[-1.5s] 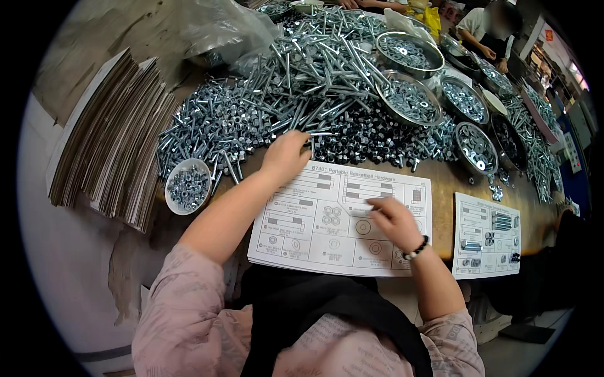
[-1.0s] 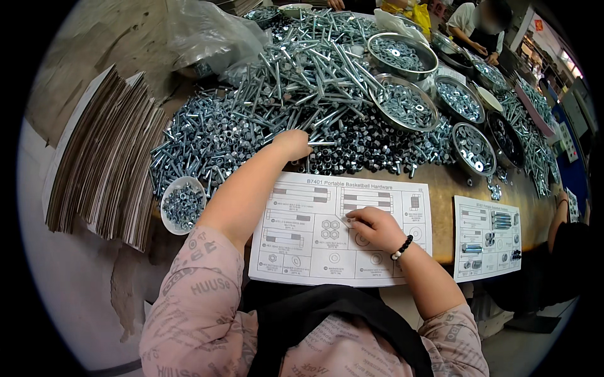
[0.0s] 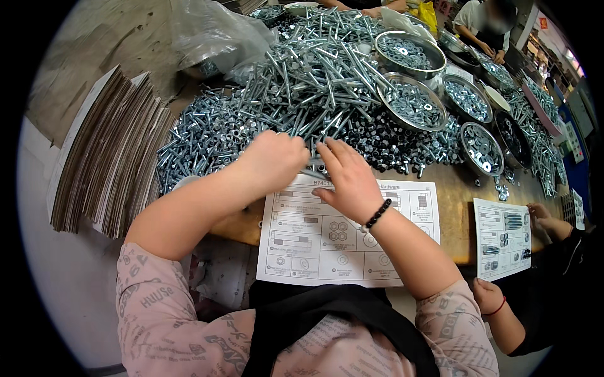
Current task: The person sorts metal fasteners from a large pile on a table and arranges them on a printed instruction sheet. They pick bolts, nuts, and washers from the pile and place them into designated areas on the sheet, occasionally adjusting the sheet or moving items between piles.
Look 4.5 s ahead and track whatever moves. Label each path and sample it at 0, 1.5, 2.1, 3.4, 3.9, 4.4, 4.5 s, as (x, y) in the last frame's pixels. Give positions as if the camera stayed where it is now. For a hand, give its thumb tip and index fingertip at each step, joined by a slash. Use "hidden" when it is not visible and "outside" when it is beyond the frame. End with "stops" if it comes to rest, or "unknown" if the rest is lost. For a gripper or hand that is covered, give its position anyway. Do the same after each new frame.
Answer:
bunch of long bolts: (313, 170) (380, 183) (377, 179) (373, 203) (382, 202) stops
left hand: (291, 163)/(289, 162) (330, 137)/(323, 134) (356, 195)/(358, 187) (352, 221)/(364, 184) (365, 218)/(370, 188) (373, 216)/(375, 191) (373, 216)/(374, 192)
right hand: (325, 180)/(324, 148) (371, 181)/(360, 182) (374, 172)/(362, 159) (387, 216)/(388, 205) (432, 177)/(414, 169) (446, 176)/(437, 170) (432, 172)/(434, 167)

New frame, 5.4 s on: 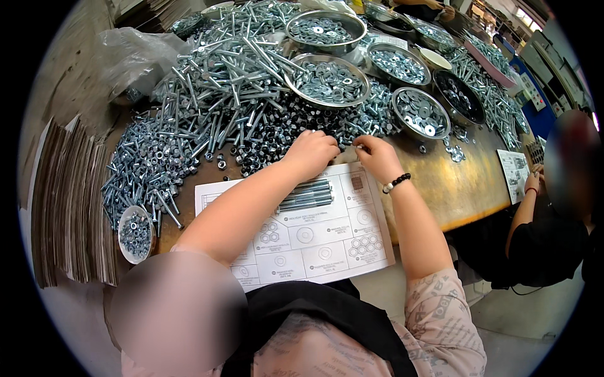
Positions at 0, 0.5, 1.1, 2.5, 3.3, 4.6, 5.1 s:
short hex bolt: (360, 146) (361, 182) (360, 181) hidden (359, 182) stops
short hex bolt: hidden (339, 144) (354, 182) hidden (354, 184) stops
handful of dark lock nuts: hidden hidden hidden (329, 147) (343, 157) (372, 239) (380, 240)
handful of dark lock nuts: hidden hidden hidden (244, 164) (244, 161) (345, 239) (366, 242)
left hand: (328, 159)/(332, 156) (338, 148)/(338, 142) (352, 192)/(351, 182) (246, 172)/(249, 158) (244, 164)/(247, 155) (326, 245)/(333, 228) (351, 246)/(361, 238)
right hand: (357, 150)/(355, 144) (366, 181)/(362, 174) (363, 175)/(362, 171) (333, 155)/(331, 143) (340, 162)/(338, 153) (372, 243)/(372, 233) (380, 244)/(378, 235)

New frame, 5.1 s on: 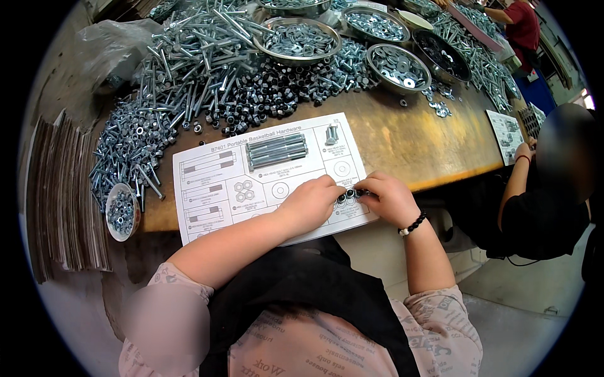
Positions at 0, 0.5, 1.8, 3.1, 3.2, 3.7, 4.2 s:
handful of dark lock nuts: (345, 195) (346, 201) (337, 204) stops
handful of dark lock nuts: hidden hidden (226, 128) (343, 193) stops
left hand: (332, 202)/(342, 193) (326, 206)/(346, 195) (226, 136)/(230, 127) (315, 186)/(328, 178) (291, 178)/(301, 170) (251, 182)/(254, 176) (253, 181)/(256, 175)
right hand: (363, 199)/(359, 189) (367, 206)/(360, 194) (367, 169)/(365, 156) (372, 170)/(367, 163) (386, 144)/(384, 137) (409, 80)/(419, 80) (405, 71)/(406, 73)

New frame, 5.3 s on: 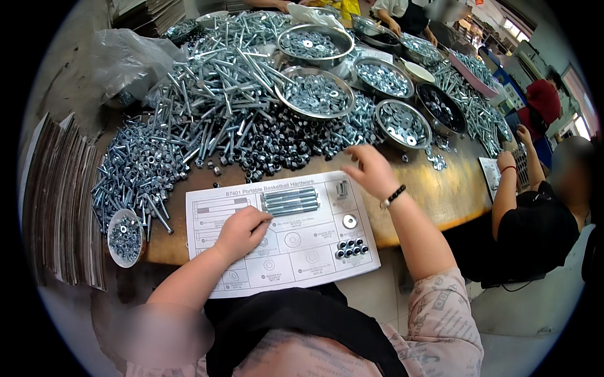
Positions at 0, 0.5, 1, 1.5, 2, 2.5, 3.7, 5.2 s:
small stack of washers: hidden hidden (315, 88) (278, 209) (273, 212) (273, 213) (282, 229) (312, 257)
left hand: (267, 225)/(269, 220) (267, 227)/(270, 222) (266, 228)/(269, 217) (270, 218)/(274, 191) (267, 223)/(273, 200) (270, 225)/(268, 199) (280, 244)/(274, 220) (173, 215)/(161, 195)
right hand: (343, 168)/(347, 154) (334, 97)/(322, 89) (312, 87)/(308, 88) (278, 198)/(259, 203) (279, 215)/(265, 221) (292, 205)/(280, 196) (289, 227)/(267, 230) (272, 212)/(269, 199)

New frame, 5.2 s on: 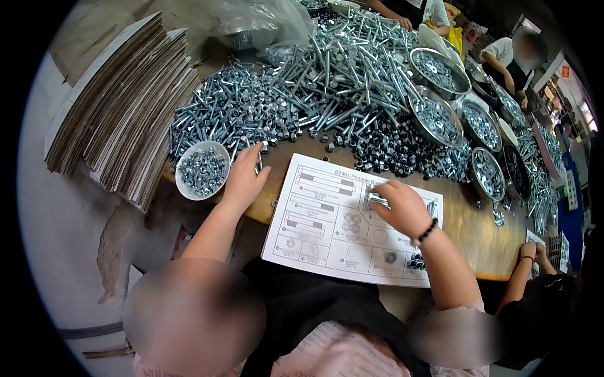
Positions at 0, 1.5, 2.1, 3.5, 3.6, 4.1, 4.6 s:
large silver lock nuts: hidden (293, 143) (351, 224) stops
left hand: (268, 169)/(263, 145) (281, 162)/(288, 146) (284, 158)/(286, 147) (298, 187)/(301, 173) (266, 173)/(273, 167) (223, 143)/(215, 137) (245, 109)/(243, 102)
right hand: (374, 205)/(375, 193) (301, 151)/(299, 143) (352, 234)/(352, 221) (368, 228)/(372, 209) (366, 227)/(370, 208) (352, 225)/(355, 210) (345, 216)/(349, 197)

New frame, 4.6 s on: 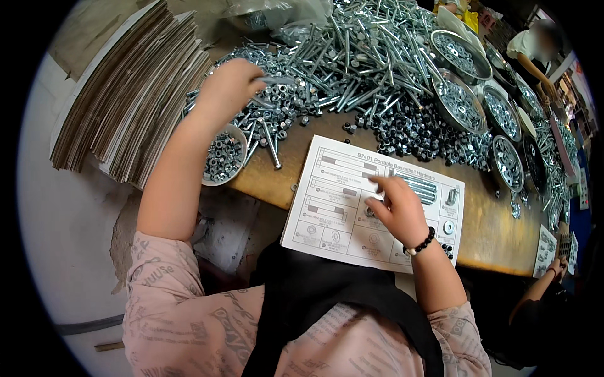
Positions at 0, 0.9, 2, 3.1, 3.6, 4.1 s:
pair of medium bolts: (274, 80) (333, 212) (328, 209) (329, 211) (326, 208) (323, 209)
left hand: (262, 88)/(261, 81) (307, 193)/(317, 180) (314, 212)/(321, 197) (310, 231)/(313, 218) (310, 213)/(317, 193) (299, 184)/(302, 168)
right hand: (369, 202)/(373, 182) (357, 221)/(357, 217) (353, 221)/(352, 209) (404, 216)/(408, 205) (397, 218)/(400, 210) (459, 235)/(463, 226)

